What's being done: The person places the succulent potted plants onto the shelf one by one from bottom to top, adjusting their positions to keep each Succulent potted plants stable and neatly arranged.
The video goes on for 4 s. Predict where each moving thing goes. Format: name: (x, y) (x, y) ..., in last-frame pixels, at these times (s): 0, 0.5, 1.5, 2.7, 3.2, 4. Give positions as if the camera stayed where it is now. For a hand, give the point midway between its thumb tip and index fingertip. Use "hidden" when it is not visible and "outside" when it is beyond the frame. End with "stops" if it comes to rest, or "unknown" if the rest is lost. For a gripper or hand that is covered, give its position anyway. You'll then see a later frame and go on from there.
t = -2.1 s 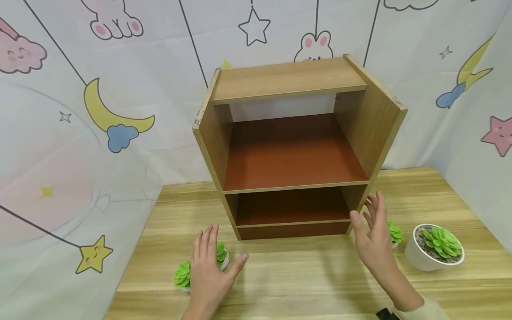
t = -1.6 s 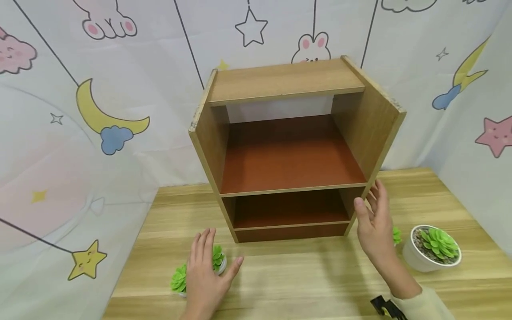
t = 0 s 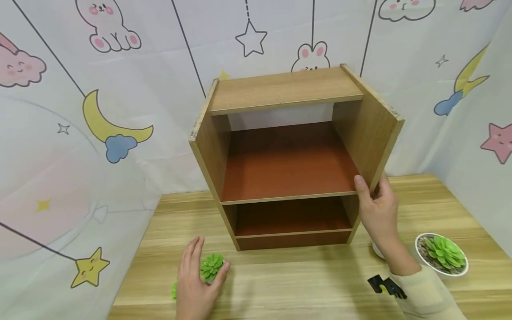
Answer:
left hand: (212, 247) (201, 251) (194, 257) (185, 266) (184, 269) (183, 274)

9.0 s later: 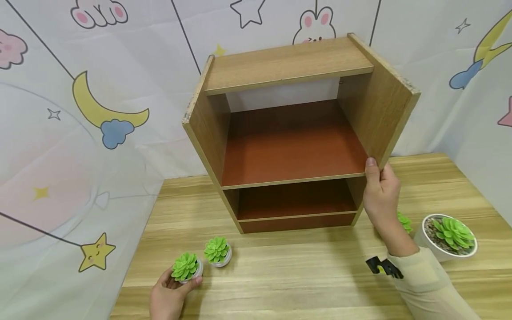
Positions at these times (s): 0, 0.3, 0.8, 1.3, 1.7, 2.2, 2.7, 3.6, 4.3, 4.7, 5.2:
small green succulent in white pot: (187, 268) (185, 266) (187, 265) (188, 262) (192, 262) (195, 260) (206, 258) (214, 252) (219, 249) (222, 249) (225, 247)
left hand: (187, 267) (185, 266) (187, 265) (188, 263) (194, 262) (197, 259) (207, 258) (215, 253) (218, 250) (221, 249) (225, 246)

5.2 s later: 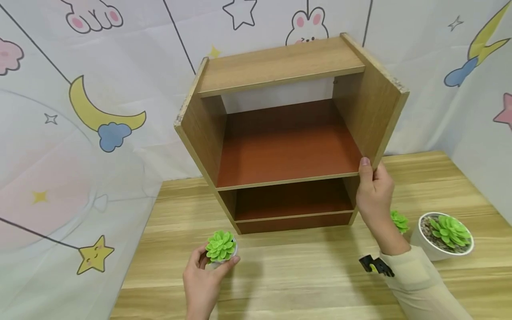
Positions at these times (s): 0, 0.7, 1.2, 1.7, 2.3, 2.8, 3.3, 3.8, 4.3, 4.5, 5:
small green succulent in white pot: (222, 247) (229, 242) (234, 237) (237, 236) (240, 232) (244, 229) (246, 228) (248, 227) (249, 221) (249, 220) (252, 216)
left hand: (221, 247) (229, 242) (233, 239) (236, 237) (239, 232) (242, 229) (243, 229) (246, 228) (247, 223) (247, 221) (250, 217)

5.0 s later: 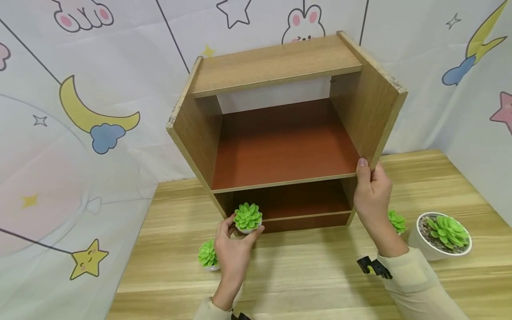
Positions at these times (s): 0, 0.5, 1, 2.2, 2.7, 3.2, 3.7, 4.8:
small green succulent in white pot: (248, 218) (249, 217) (252, 214) (253, 210) (254, 209) (254, 206) stops
left hand: (246, 218) (247, 217) (250, 215) (252, 211) (252, 209) (253, 207) stops

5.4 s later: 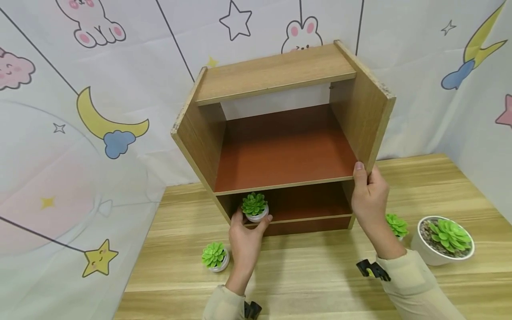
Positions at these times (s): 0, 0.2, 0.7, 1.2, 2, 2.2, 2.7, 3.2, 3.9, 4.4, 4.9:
left hand: (254, 208) (253, 208) (250, 207) (249, 209) (248, 217) (248, 219) (238, 226) (221, 235) (197, 245) (200, 248) (205, 251)
right hand: (350, 169) (350, 168) (350, 166) (351, 170) (351, 170) (351, 170) (350, 167) (350, 170) (350, 165) (351, 159) (350, 158)

